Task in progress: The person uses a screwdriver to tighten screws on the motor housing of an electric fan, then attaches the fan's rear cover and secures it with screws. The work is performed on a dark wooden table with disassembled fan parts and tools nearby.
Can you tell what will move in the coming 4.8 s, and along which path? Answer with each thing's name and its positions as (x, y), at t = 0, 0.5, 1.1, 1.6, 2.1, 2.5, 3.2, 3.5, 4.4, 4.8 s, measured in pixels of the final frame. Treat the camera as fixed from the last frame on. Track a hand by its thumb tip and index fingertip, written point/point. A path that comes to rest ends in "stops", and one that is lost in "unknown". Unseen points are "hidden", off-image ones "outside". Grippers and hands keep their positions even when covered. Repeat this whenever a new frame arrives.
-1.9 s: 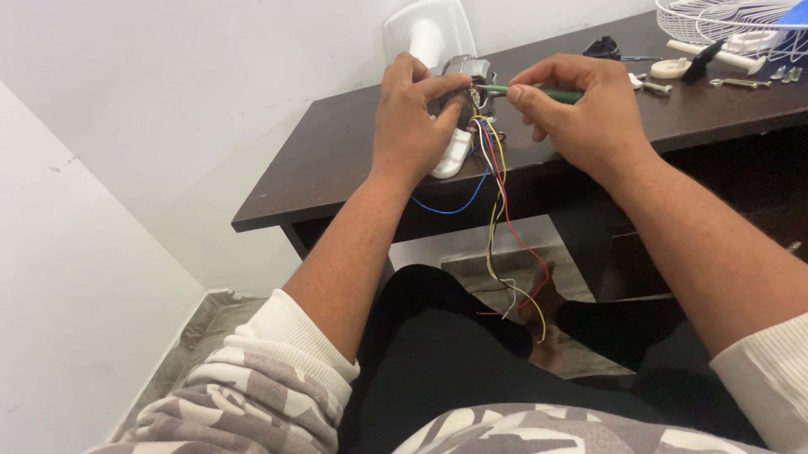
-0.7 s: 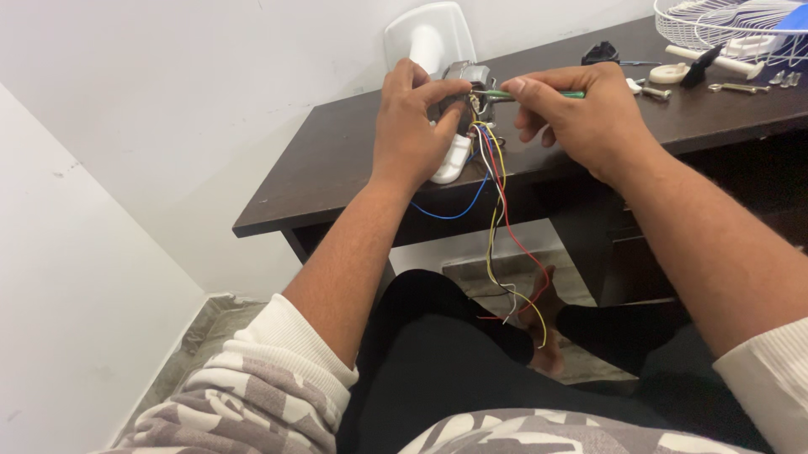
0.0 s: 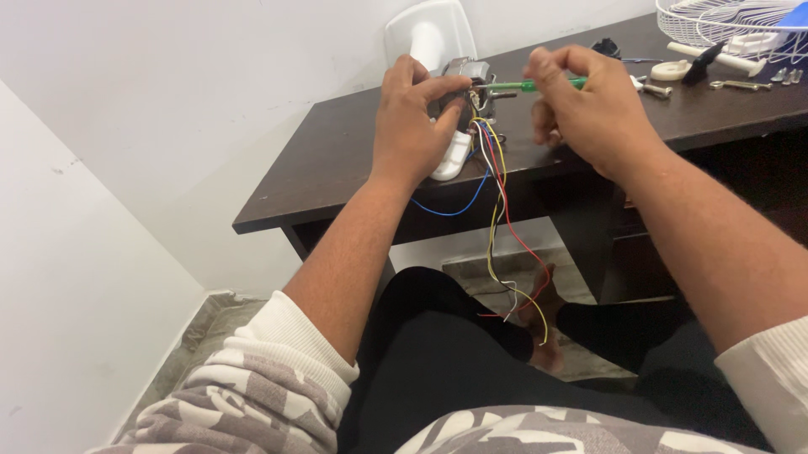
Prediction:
green-handled screwdriver: (533, 86) (524, 91) (535, 90) (557, 97) hidden hidden hidden hidden hidden hidden
left hand: (462, 106)/(466, 85) (462, 106)/(467, 83) (465, 102)/(469, 83) (462, 99)/(448, 71) (460, 102)/(433, 64) (447, 97)/(430, 60) (437, 93)/(423, 63) (439, 94)/(422, 62) (433, 93)/(412, 50) (439, 94)/(421, 58)
right hand: (532, 59)/(528, 82) (524, 72)/(525, 95) (519, 86)/(521, 88) (536, 93)/(536, 92) (493, 49)/(510, 65) (471, 75)/(493, 86) (473, 86)/(485, 86) (475, 87)/(487, 85) (481, 84)/(492, 85) (487, 79)/(496, 85)

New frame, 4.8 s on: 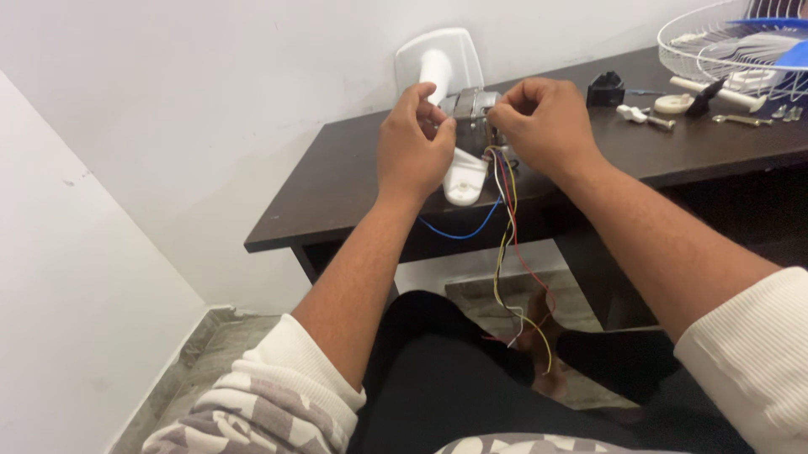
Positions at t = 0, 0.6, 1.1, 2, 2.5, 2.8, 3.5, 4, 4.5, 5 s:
long metal screw: (475, 119) (480, 115) (495, 110) hidden hidden (767, 110) (747, 119) (753, 121) (732, 126) (744, 124)
left hand: (450, 122)/(434, 87) (450, 122)/(434, 88) (449, 122)/(435, 90) (449, 122)/(437, 96) (427, 108)/(414, 83) (327, 63)/(311, 35) (278, 40)/(247, 9) (305, 49)/(267, 16) (439, 130)/(396, 51) (494, 146)/(411, 80)
right hand: (497, 109)/(506, 115) (501, 106)/(509, 117) (511, 102)/(516, 117) (564, 71)/(561, 79) (749, 97)/(757, 94) (797, 100)/(803, 100) (761, 112)/(768, 106) (769, 109)/(776, 102) (755, 123)/(758, 114) (572, 66)/(543, 84)

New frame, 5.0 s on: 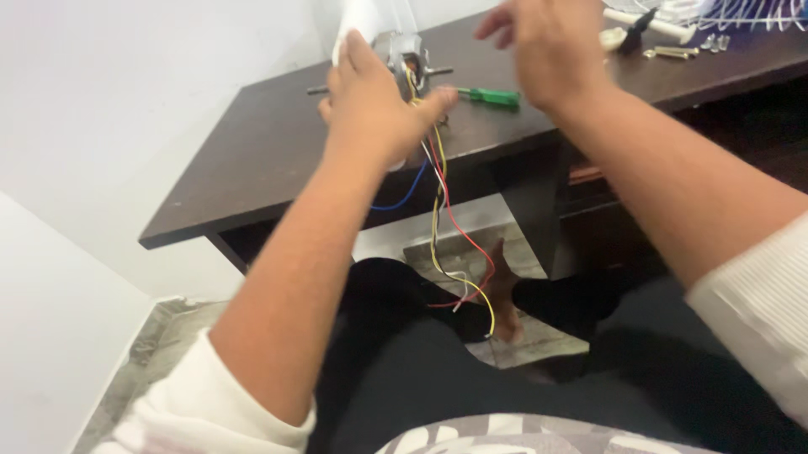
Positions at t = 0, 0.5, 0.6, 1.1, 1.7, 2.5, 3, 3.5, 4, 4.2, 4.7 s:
metal fan motor with wires and white bracket: (401, 68) (399, 67) (401, 69) (398, 71) (398, 86) (401, 90) (397, 92) (392, 89) (395, 78) stops
left hand: (443, 101)/(345, 30) (396, 102)/(364, 35) (390, 102)/(370, 44) (410, 99)/(390, 62) (484, 181)/(432, 101) (479, 185)/(453, 128) (444, 168)/(440, 149) (358, 39)/(337, 34) (378, 51)/(390, 79) stops
right hand: (517, 3)/(490, 27) (420, 111)/(403, 24) (414, 118)/(406, 31) (418, 112)/(407, 38) (423, 106)/(406, 38) (455, 51)/(433, 32) (414, 114)/(410, 40) (396, 114)/(413, 39) (386, 101)/(417, 26) stops

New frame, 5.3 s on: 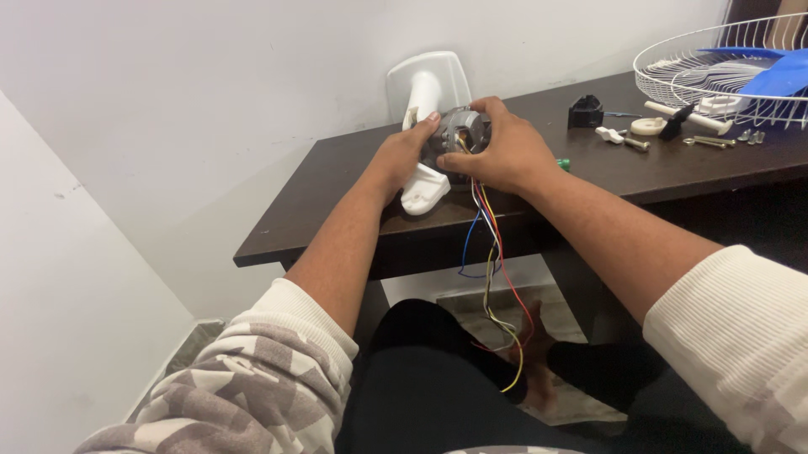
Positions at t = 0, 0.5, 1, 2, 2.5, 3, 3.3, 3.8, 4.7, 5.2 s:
left hand: (434, 115)/(438, 135) (433, 115)/(436, 136) (434, 114)/(440, 138) (434, 118)/(442, 136) (437, 123)/(425, 136) (423, 129)/(413, 141) (422, 130)/(412, 140) (415, 121)/(405, 151) (455, 138)/(431, 116) (457, 152)/(441, 114)
right hand: (445, 167)/(481, 108) (451, 163)/(484, 109) (452, 164)/(485, 111) (458, 163)/(490, 110) (459, 161)/(494, 108) (464, 161)/(493, 107) (453, 159)/(488, 102) (463, 154)/(482, 100) (480, 149)/(489, 105) (483, 131)/(477, 105)

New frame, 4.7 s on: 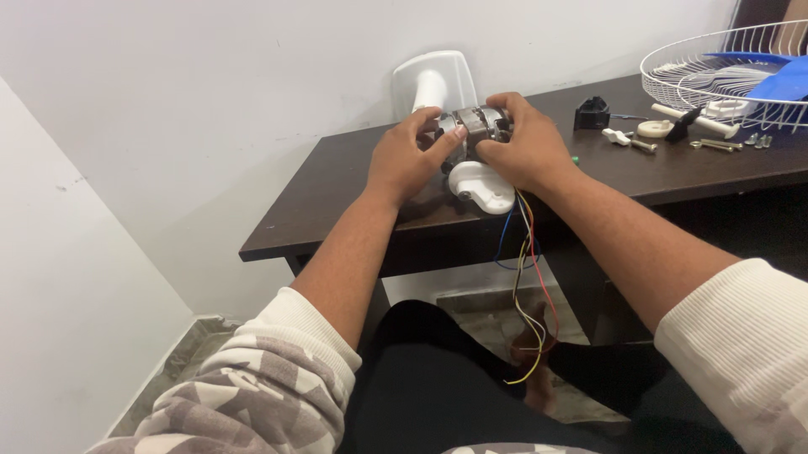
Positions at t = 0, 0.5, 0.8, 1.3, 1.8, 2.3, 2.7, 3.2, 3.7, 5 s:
green-handled screwdriver: (574, 160) (574, 160) (574, 160) (574, 160) (574, 160) (560, 142) (549, 127) (555, 121) (543, 130) (553, 119)
left hand: (460, 135)/(436, 112) (462, 149)/(447, 111) (461, 150)/(440, 104) (465, 147)/(433, 104) (458, 147)/(436, 112) (455, 146)/(435, 111) (456, 144)/(436, 110) (458, 146)/(434, 111) (463, 153)/(443, 110) (468, 152)/(452, 107)
right hand: (486, 146)/(496, 103) (489, 128)/(483, 103) (524, 116)/(513, 95) (532, 102)/(519, 110) (539, 121)/(524, 120) (529, 165)/(538, 165) (553, 129)/(563, 127) (549, 113)/(548, 117) (532, 124)/(529, 127) (547, 115)/(537, 112)

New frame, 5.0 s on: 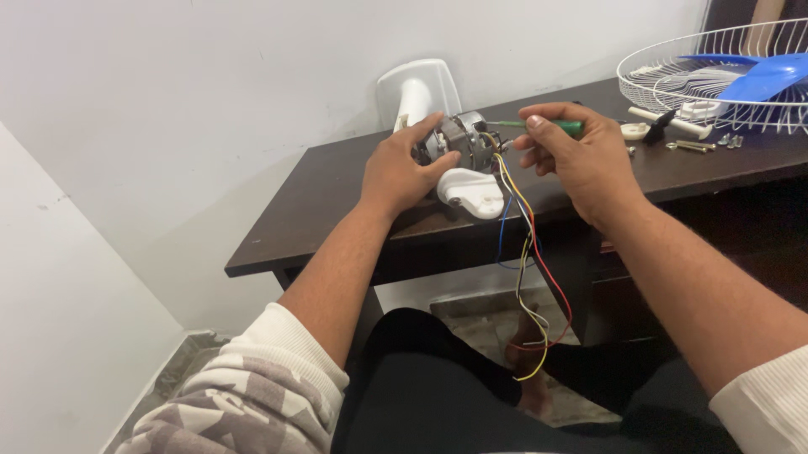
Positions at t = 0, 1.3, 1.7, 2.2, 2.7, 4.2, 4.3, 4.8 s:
green-handled screwdriver: (538, 126) (563, 125) (565, 107) (542, 113) (529, 120) (520, 123) (517, 122) (524, 134)
metal fan motor with wires and white bracket: (457, 143) (465, 139) (479, 121) (470, 121) stops
white fan base stand: (414, 97) (414, 97) (414, 97) (414, 94) (407, 97) (385, 93) (373, 91) (327, 67)
left hand: (456, 160)/(439, 116) (465, 150)/(444, 117) (475, 116)/(452, 90) (411, 123)/(392, 102) (399, 130)/(384, 111) (380, 116)/(362, 121) (371, 114)/(355, 123) (308, 96)/(308, 117)
right hand: (532, 122)/(522, 119) (543, 124)/(533, 115) (544, 121)/(541, 108) (529, 139)/(522, 131) (514, 153)/(509, 144) (508, 149)/(502, 148) (508, 149)/(502, 147) (500, 156)/(503, 147)

